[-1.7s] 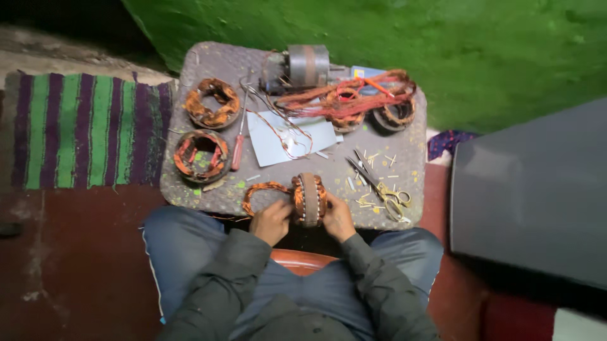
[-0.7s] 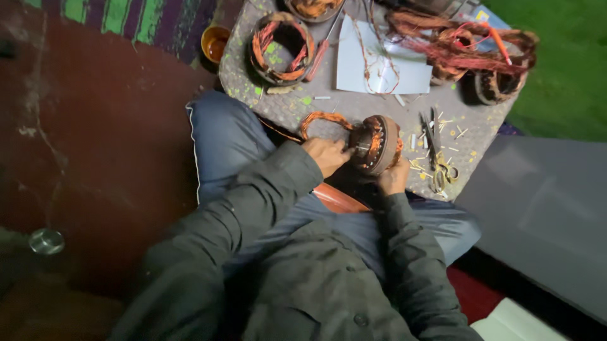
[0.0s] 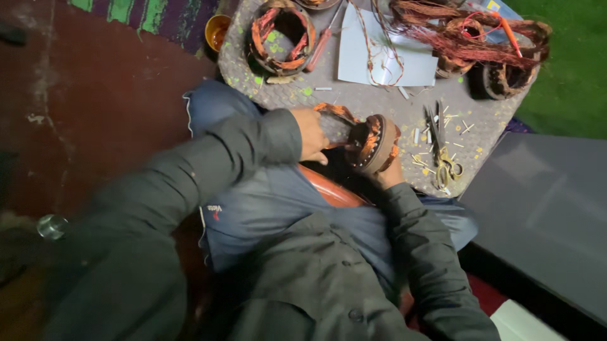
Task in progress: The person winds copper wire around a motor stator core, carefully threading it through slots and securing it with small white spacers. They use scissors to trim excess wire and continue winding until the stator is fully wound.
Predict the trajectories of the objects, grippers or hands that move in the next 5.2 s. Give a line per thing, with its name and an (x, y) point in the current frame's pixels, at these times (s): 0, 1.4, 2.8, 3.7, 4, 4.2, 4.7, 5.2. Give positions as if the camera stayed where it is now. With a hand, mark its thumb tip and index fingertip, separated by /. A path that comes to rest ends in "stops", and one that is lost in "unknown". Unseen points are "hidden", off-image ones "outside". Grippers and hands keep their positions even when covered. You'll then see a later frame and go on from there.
stator core with copper windings and white slot liners: (374, 144) (372, 140) (377, 134) (378, 133) (379, 132) (377, 132) (376, 130) (376, 127)
left hand: (321, 163)/(320, 142) (341, 137)/(325, 86) (295, 120)/(293, 105) (357, 123)/(359, 102) (356, 122)/(355, 109) (355, 121)/(353, 111) (354, 120)/(357, 111) (352, 98)/(351, 92)
right hand: (358, 159)/(360, 143) (357, 160)/(361, 141) (371, 139)/(376, 118) (369, 134)/(375, 112) (371, 135)/(377, 115) (384, 135)/(381, 128) (378, 136)/(388, 125) (374, 135)/(381, 132)

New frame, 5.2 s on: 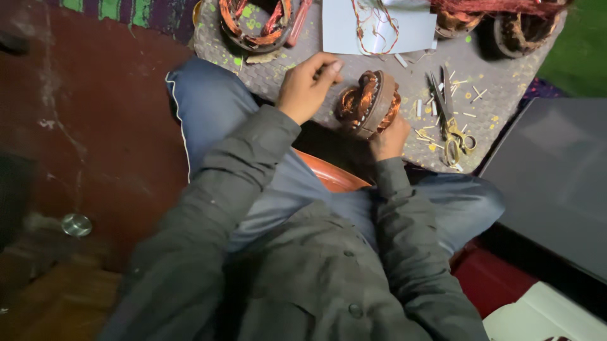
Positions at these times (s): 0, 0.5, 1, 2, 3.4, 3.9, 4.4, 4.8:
left hand: (340, 71)/(339, 65) (343, 146)/(373, 81) (320, 81)/(314, 67) (351, 83)/(358, 69) (349, 88)/(357, 80) (351, 86)/(357, 78) (355, 88)/(359, 80) (358, 86)/(368, 77)
right hand: (372, 112)/(379, 108) (370, 114)/(376, 110) (374, 115)/(378, 113) (369, 116)/(373, 113) (417, 104)/(411, 103) (391, 111)/(391, 108) (382, 105)/(387, 96) (387, 107)/(395, 97)

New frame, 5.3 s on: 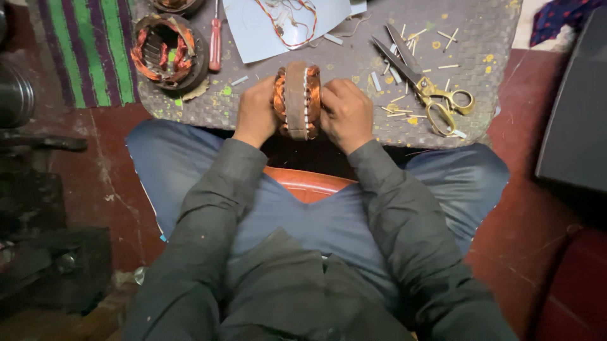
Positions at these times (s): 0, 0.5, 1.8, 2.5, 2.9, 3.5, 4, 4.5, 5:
right hand: (323, 106)/(322, 97) (318, 97)/(323, 90) (387, 75)/(380, 73) (432, 65)/(436, 64) (338, 149)/(339, 130) (389, 169)/(375, 146) (448, 114)/(450, 91) (443, 111)/(446, 93) (434, 111)/(440, 87)

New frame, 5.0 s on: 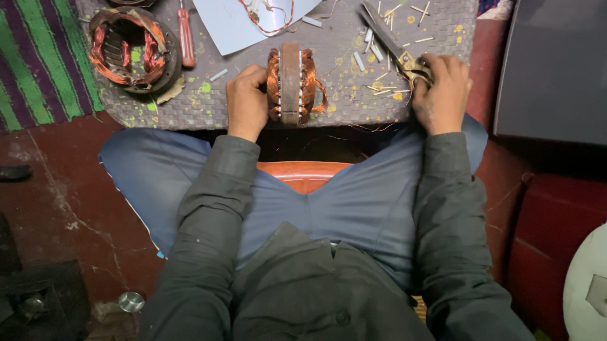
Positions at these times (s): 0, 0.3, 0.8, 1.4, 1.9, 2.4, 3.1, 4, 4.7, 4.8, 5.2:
large brass-handled scissors: (407, 63) (415, 72) (423, 188) (398, 239) (357, 177) (390, 169) (447, 193) (341, 133) (423, 44) (402, 46) (379, 48)
right hand: (420, 83)/(424, 59) (425, 88)/(432, 77) (432, 223)/(435, 193) (407, 263)/(389, 232) (363, 187)/(344, 185) (389, 181)/(376, 176) (437, 208)/(430, 189) (336, 144)/(326, 140) (394, 70)/(432, 38) (389, 67)/(414, 37) (383, 80)/(389, 60)

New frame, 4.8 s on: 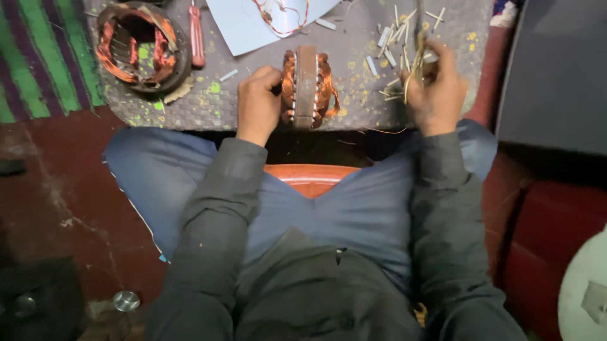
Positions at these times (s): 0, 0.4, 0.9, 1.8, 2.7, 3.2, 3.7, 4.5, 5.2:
stator core with copper windings and white slot liners: (306, 87) (304, 89) (299, 88) (295, 88) (299, 91) (289, 82) (282, 80) stops
large brass-handled scissors: (419, 52) (394, 54) (393, 45) (390, 55) stops
left hand: (286, 84)/(281, 81) (285, 88)/(286, 78) (276, 86)/(283, 78) (278, 86)/(281, 80) (280, 86)/(281, 82) (271, 82)/(279, 77) (273, 87)/(278, 81) (269, 87)/(277, 84) (274, 90)/(278, 84)
right hand: (404, 73)/(432, 44) (397, 85)/(405, 66) (409, 77)/(405, 57) (339, 85)/(339, 78) (324, 96)/(327, 81) (326, 82)/(326, 75) (351, 65)/(349, 62) (401, 52)/(404, 48) (393, 60)/(391, 51)

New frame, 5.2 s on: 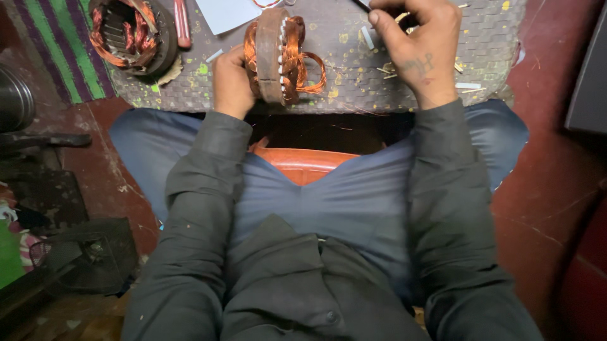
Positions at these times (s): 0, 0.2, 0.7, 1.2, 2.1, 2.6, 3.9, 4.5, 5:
stator core with copper windings and white slot liners: (274, 56) (274, 56) (275, 58) (277, 60) (280, 62) (280, 62) (285, 62) (286, 62) (272, 62)
left hand: (264, 64)/(268, 57) (265, 65)/(267, 56) (262, 63)/(266, 53) (263, 65)/(267, 55) (264, 66)/(268, 55) (266, 66)/(268, 56) (257, 70)/(267, 56) (260, 70)/(266, 55) (229, 61)/(224, 49)
right hand: (378, 17)/(374, 7) (359, 48)/(361, 40) (358, 81)/(351, 67) (353, 91)/(349, 80) (367, 72)/(359, 63) (358, 84)/(343, 74) (327, 89)/(327, 68) (341, 64)/(339, 70) (332, 84)/(332, 64)

